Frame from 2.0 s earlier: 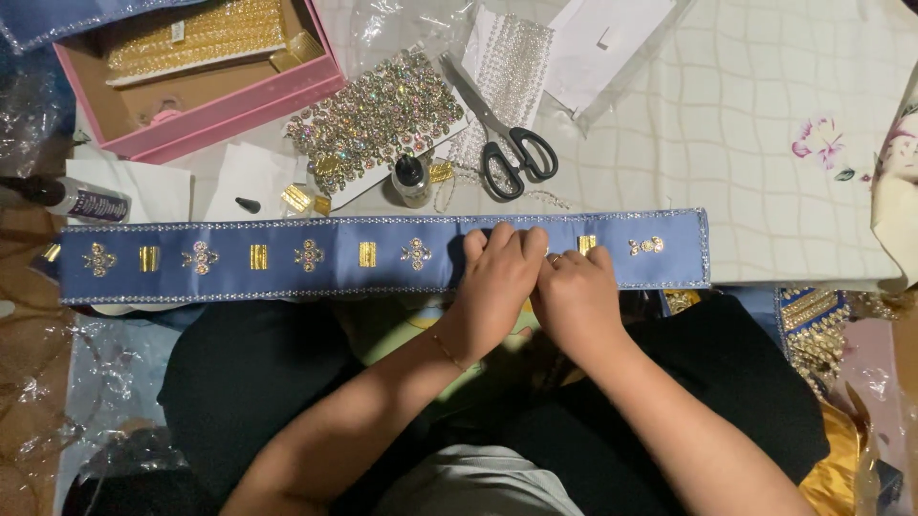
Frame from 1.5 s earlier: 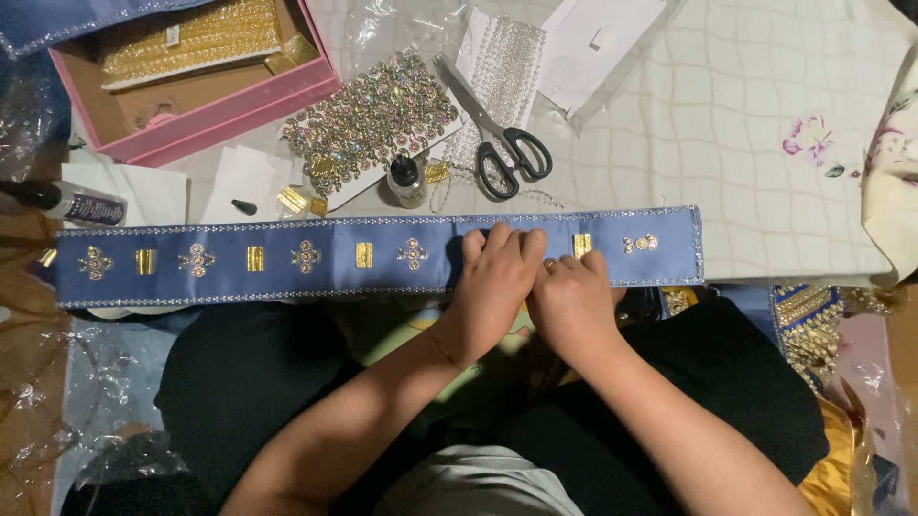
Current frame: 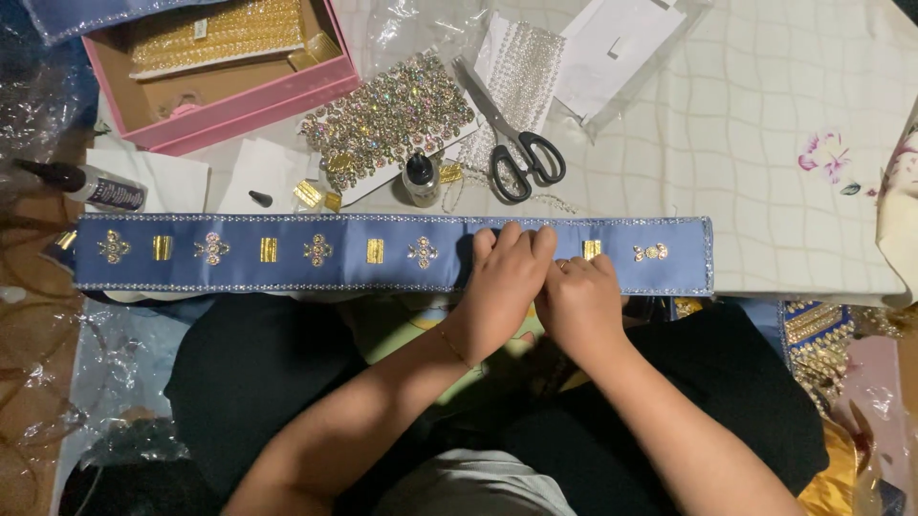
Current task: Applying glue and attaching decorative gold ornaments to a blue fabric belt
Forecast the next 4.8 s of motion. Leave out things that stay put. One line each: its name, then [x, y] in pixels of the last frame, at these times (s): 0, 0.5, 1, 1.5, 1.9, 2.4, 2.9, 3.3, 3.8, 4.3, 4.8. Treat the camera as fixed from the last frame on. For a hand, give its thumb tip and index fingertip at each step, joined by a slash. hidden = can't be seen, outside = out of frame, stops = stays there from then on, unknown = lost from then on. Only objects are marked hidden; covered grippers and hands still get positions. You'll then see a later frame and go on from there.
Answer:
left hand: [533, 264]/[541, 251] [530, 262]/[541, 257] [528, 263]/[542, 255] [527, 264]/[542, 256] [532, 257]/[542, 260] [536, 260]/[547, 259] [537, 261]/[547, 251] [535, 262]/[544, 255] [533, 262]/[546, 252] [527, 274]/[544, 256] [512, 284]/[531, 263]
right hand: [544, 279]/[550, 284] [545, 280]/[551, 284] [545, 283]/[552, 284] [549, 284]/[552, 284] [548, 285]/[552, 283] [550, 280]/[555, 284] [550, 280]/[556, 281] [552, 279]/[557, 284] [551, 278]/[557, 282] [555, 276]/[553, 277] [582, 271]/[565, 252]

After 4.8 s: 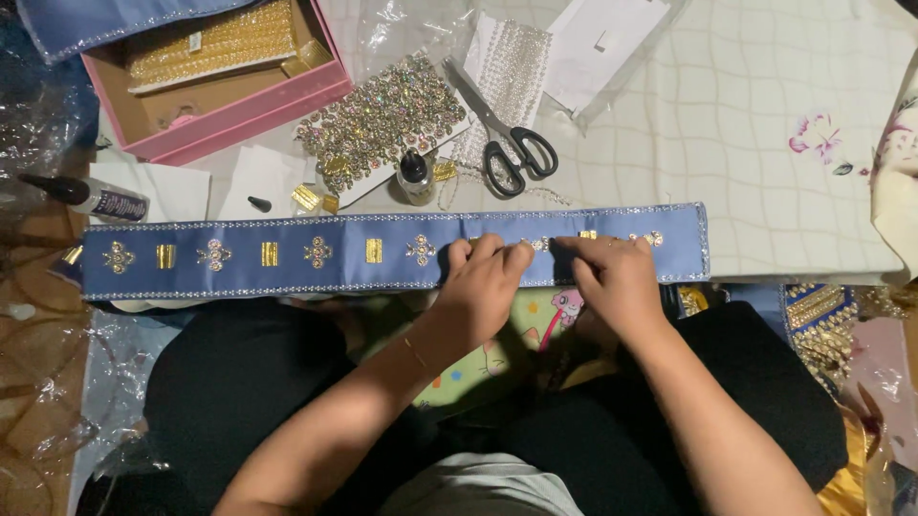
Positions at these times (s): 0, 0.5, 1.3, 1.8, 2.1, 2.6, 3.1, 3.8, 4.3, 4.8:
small glue bottle with black nozzle: [415, 176] [415, 176] [415, 176] [415, 176] [415, 176] [415, 176] [415, 176] [415, 176] [437, 183] [595, 206]
rectangular gold ornament: [588, 235] [588, 235] [588, 235] [588, 235] [588, 235] [592, 249] [618, 248] [584, 248] [579, 253] hidden
left hand: [510, 279]/[528, 258] [516, 272]/[530, 255] [542, 275]/[545, 264] [536, 286]/[542, 277] [513, 286]/[531, 262] [502, 321]/[536, 280] [493, 337]/[528, 307] [446, 266]/[422, 218] [449, 199]/[395, 136] [579, 234]/[653, 215]
right hand: [579, 264]/[562, 246] [563, 263]/[550, 252] [565, 268]/[546, 249] [552, 262]/[545, 252] [607, 248]/[588, 227] [607, 252]/[596, 232] [599, 256]/[601, 241] [594, 257]/[591, 254] [603, 257]/[598, 246] [626, 201]/[587, 213]

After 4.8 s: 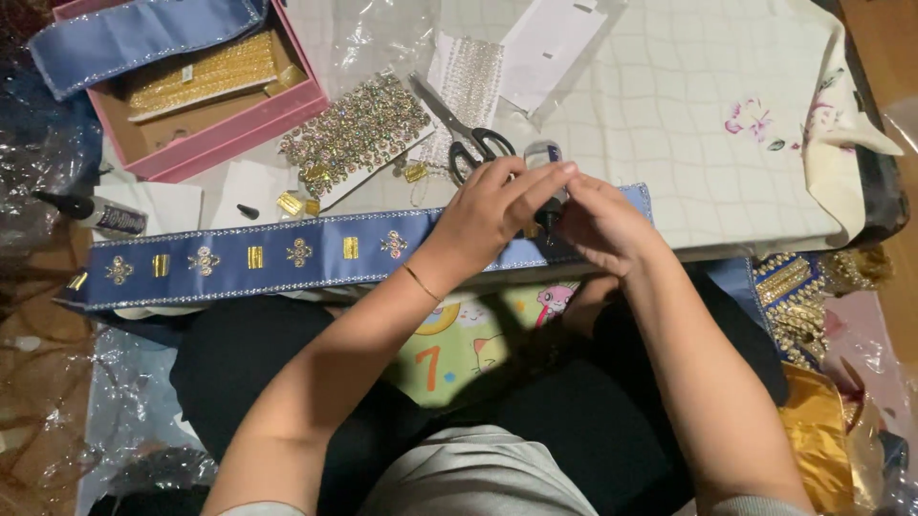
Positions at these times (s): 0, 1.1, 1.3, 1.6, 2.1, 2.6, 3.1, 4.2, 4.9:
left hand: [532, 202]/[580, 167] [569, 217]/[550, 134] [567, 210]/[559, 138] [564, 203]/[559, 141] [559, 205]/[554, 150] [561, 201]/[556, 145] stops
right hand: [577, 170]/[548, 188] [539, 193]/[554, 151] [536, 191]/[552, 151] [530, 188]/[553, 151] [532, 195]/[552, 160] [529, 192]/[549, 160] [528, 189]/[548, 156] stops

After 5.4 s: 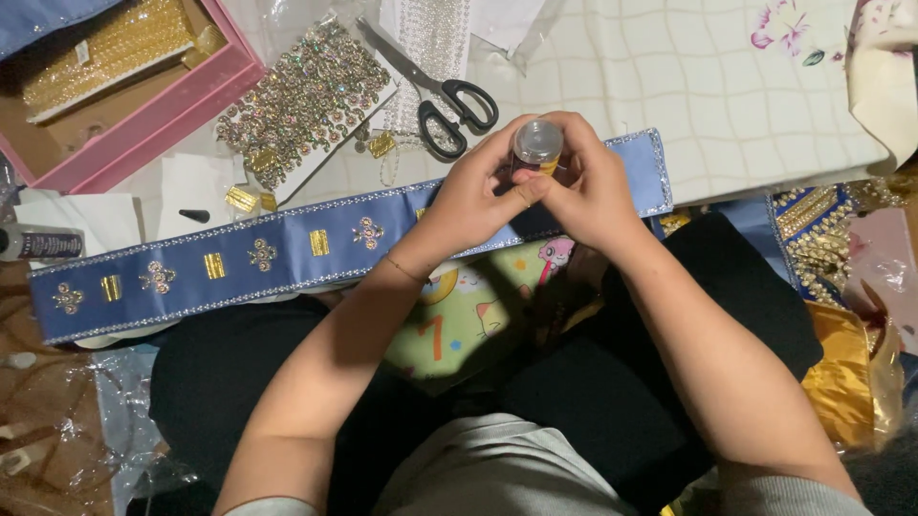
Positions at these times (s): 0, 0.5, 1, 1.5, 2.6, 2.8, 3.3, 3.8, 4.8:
small glue bottle with black nozzle: [535, 151] [536, 147] [536, 147] [534, 141] [540, 143] [542, 144] [558, 132] [583, 128] [556, 145]
left hand: [555, 183]/[541, 111] [554, 182]/[542, 108] [552, 184]/[540, 110] [550, 179]/[539, 104] [557, 178]/[547, 106] [558, 180]/[548, 106] [566, 174]/[546, 88] [485, 124]/[504, 86] [531, 183]/[561, 110]
right hand: [515, 172]/[536, 127] [516, 168]/[538, 124] [513, 169]/[536, 127] [514, 166]/[534, 121] [522, 168]/[544, 123] [522, 167]/[544, 123] [535, 155]/[558, 107] [613, 90]/[598, 82] [585, 95]/[527, 123]

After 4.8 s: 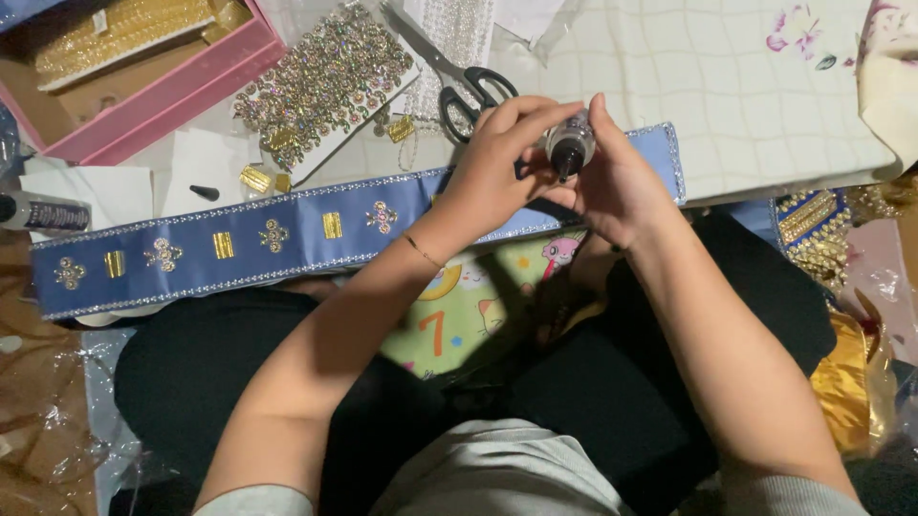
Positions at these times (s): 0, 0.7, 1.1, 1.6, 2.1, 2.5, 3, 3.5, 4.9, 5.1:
small glue bottle with black nozzle: [571, 145] [406, 124] [357, 142] stops
rectangular gold ornament: [532, 196] [532, 196] [532, 196] [532, 196] [533, 197] [536, 196] [550, 206] [555, 214] hidden hidden
left hand: [542, 183]/[576, 111] [424, 156]/[396, 107] [389, 157]/[350, 125] [388, 174]/[323, 121] [405, 196]/[373, 163] [453, 214]/[451, 186] [506, 220]/[515, 211] [532, 219]/[548, 203] [554, 191]/[547, 196] [549, 186]/[545, 196]
right hand: [601, 97]/[541, 124] [600, 104]/[570, 118] [577, 162]/[571, 137] [559, 209]/[550, 180] [542, 217]/[540, 184] [545, 214]/[544, 186] [562, 226]/[564, 193] [563, 232]/[564, 199] [591, 207]/[589, 186] [593, 207]/[590, 188]

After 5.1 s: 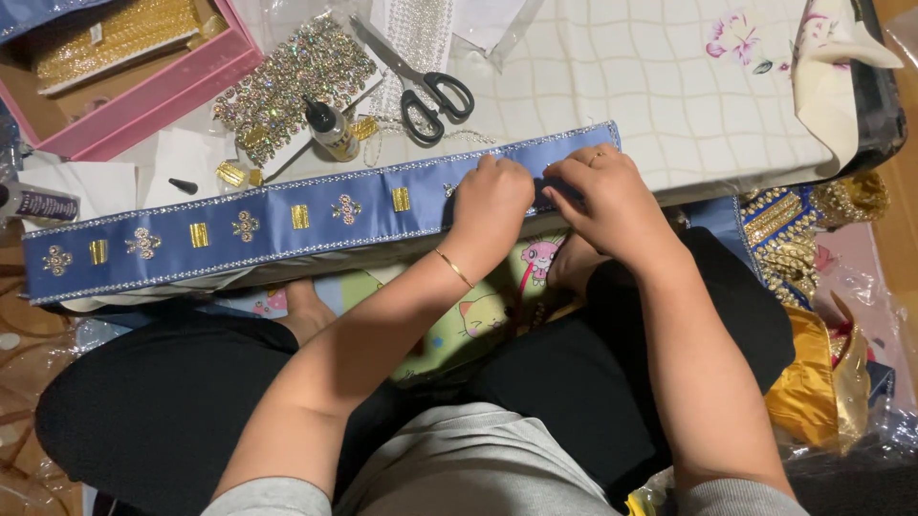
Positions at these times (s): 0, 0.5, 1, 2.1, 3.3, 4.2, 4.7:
left hand: [514, 177]/[510, 186] [492, 224]/[494, 203] [494, 256]/[502, 216] [497, 259]/[503, 217] [517, 242]/[515, 197] [516, 242]/[515, 196] [526, 246]/[517, 203]
right hand: [553, 194]/[550, 177] [534, 201]/[530, 180] [524, 209]/[518, 182] [524, 206]/[518, 179] [523, 204]/[519, 180] [526, 204]/[514, 184] [535, 201]/[524, 184]

